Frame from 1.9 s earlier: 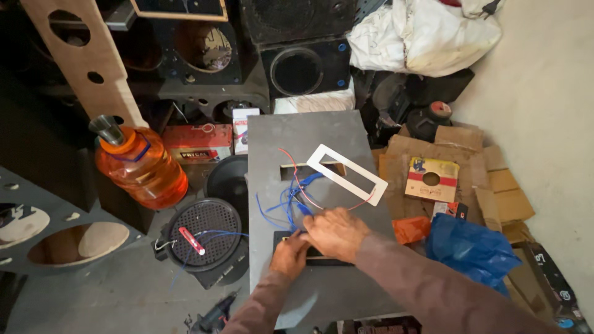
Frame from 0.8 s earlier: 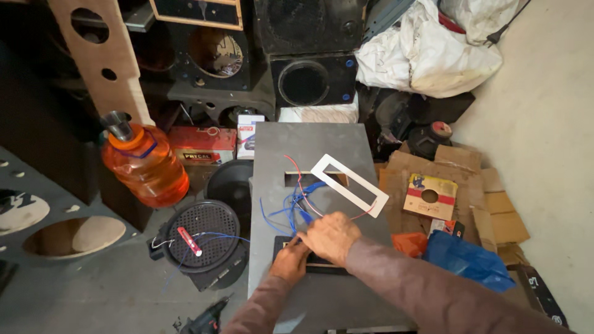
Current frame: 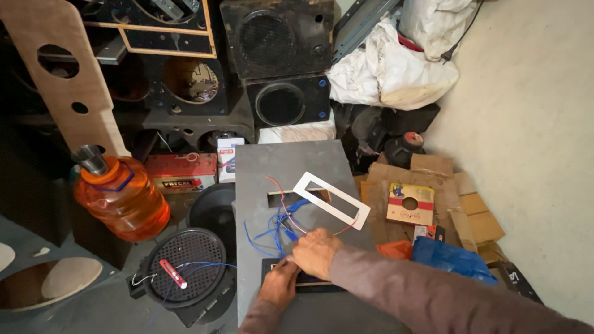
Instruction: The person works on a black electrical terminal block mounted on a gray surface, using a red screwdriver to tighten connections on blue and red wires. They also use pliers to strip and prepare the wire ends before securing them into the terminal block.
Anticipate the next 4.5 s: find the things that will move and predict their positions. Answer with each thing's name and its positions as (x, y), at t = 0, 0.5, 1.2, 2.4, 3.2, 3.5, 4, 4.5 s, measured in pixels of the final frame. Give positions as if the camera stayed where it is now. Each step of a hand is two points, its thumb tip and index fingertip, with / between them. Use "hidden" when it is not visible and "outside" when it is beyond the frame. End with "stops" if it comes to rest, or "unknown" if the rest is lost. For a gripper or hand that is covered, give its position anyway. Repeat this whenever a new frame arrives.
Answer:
right hand: (292, 262)/(307, 258) (298, 264)/(301, 260) (299, 270)/(298, 260) (328, 279)/(327, 275) (319, 276)/(311, 274) (310, 268)/(307, 265) (318, 281)/(305, 270) (312, 266)/(311, 263)

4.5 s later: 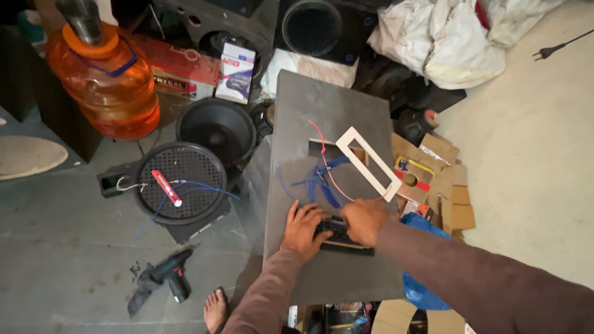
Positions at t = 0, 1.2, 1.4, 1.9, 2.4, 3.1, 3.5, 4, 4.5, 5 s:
left hand: (329, 234)/(328, 217) (332, 233)/(327, 212) (332, 233)/(327, 212) (331, 234)/(328, 211) (327, 234)/(326, 210) (327, 234)/(326, 210) (327, 234)/(326, 210) (328, 234)/(325, 208) (327, 237)/(304, 191) (325, 236)/(305, 192)
right hand: (352, 227)/(349, 222) (348, 236)/(351, 231) (348, 234)/(353, 231) (349, 238)/(347, 229) (342, 230)/(354, 228) (338, 235)/(349, 213) (344, 227)/(345, 216) (341, 226)/(343, 221) (351, 231)/(348, 223) (343, 229)/(344, 222)

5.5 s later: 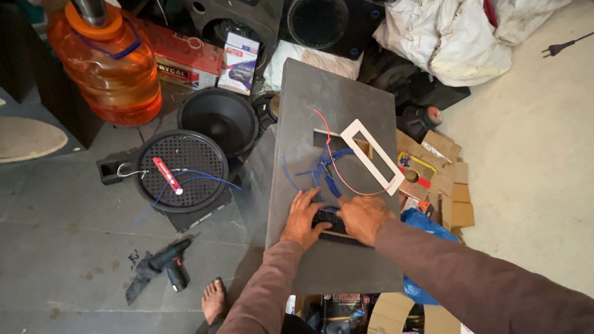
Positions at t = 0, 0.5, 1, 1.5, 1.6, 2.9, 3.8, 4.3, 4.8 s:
right hand: (341, 217)/(346, 208) (339, 214)/(345, 206) (344, 216)/(346, 209) (345, 215)/(350, 217) (346, 220)/(352, 213) (339, 220)/(343, 201) (348, 227)/(343, 220) (341, 215)/(340, 210) (359, 224)/(342, 220)

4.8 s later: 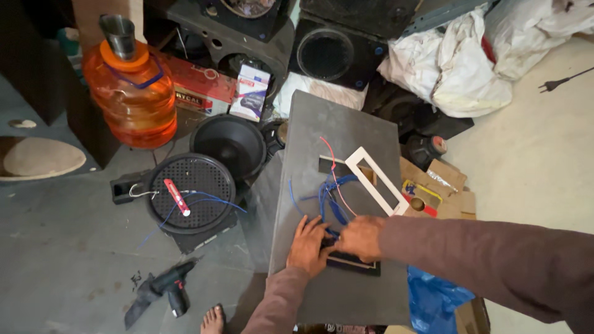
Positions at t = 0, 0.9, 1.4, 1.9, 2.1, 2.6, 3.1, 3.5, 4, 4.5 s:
right hand: (364, 252)/(347, 248) (354, 240)/(353, 235) (351, 248)/(350, 240) (347, 249)/(343, 241) (343, 244)/(339, 238) (337, 248)/(335, 240) (331, 246)/(332, 234) (337, 243)/(331, 237) (336, 243)/(333, 233) (399, 288)/(400, 287)

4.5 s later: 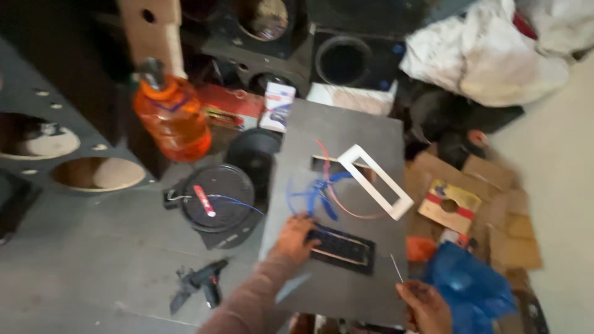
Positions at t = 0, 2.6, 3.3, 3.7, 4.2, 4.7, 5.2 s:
red-handled screwdriver: (405, 289) hidden (405, 253) (401, 253) (394, 249) (387, 245) (376, 243)
left hand: (317, 241)/(315, 225) (338, 248)/(341, 237) (360, 251)/(362, 237) (369, 252)/(370, 240) (370, 253)/(368, 241) (368, 253)/(367, 243) (367, 256)/(366, 245)

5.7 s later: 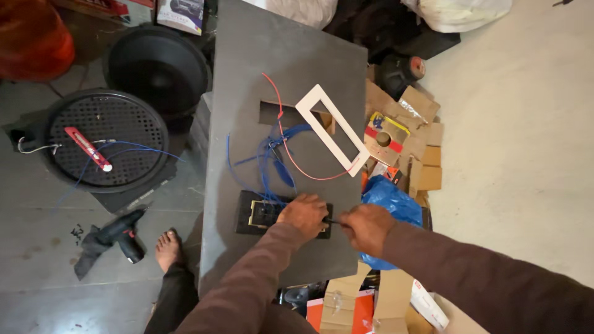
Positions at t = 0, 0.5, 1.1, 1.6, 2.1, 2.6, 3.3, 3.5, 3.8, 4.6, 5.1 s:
red-handled screwdriver: (341, 223) (349, 228) (366, 215) (363, 222) (360, 230) stops
red wire: (294, 164) (294, 164) (294, 164) (272, 157) (357, 163) (330, 99) (251, 112) (224, 239) (278, 241) (358, 303) (323, 227)
left hand: (325, 229)/(321, 216) (327, 230)/(325, 215) (342, 199)/(334, 185) (336, 165)/(334, 161) (361, 173)/(366, 165) (336, 102)/(340, 100) (278, 133)/(261, 118) (239, 251)/(247, 244) (273, 283)/(275, 277) (375, 284)/(376, 274) (335, 244)/(304, 244)
right hand: (349, 235)/(345, 227) (350, 233)/(353, 225) (356, 217)/(365, 209) (343, 207)/(349, 201) (395, 196)/(418, 162) (401, 131)/(410, 118) (358, 92)/(357, 107) (344, 116)/(345, 129) (298, 140)/(303, 145) (402, 258)/(405, 251) (397, 244)/(402, 235)

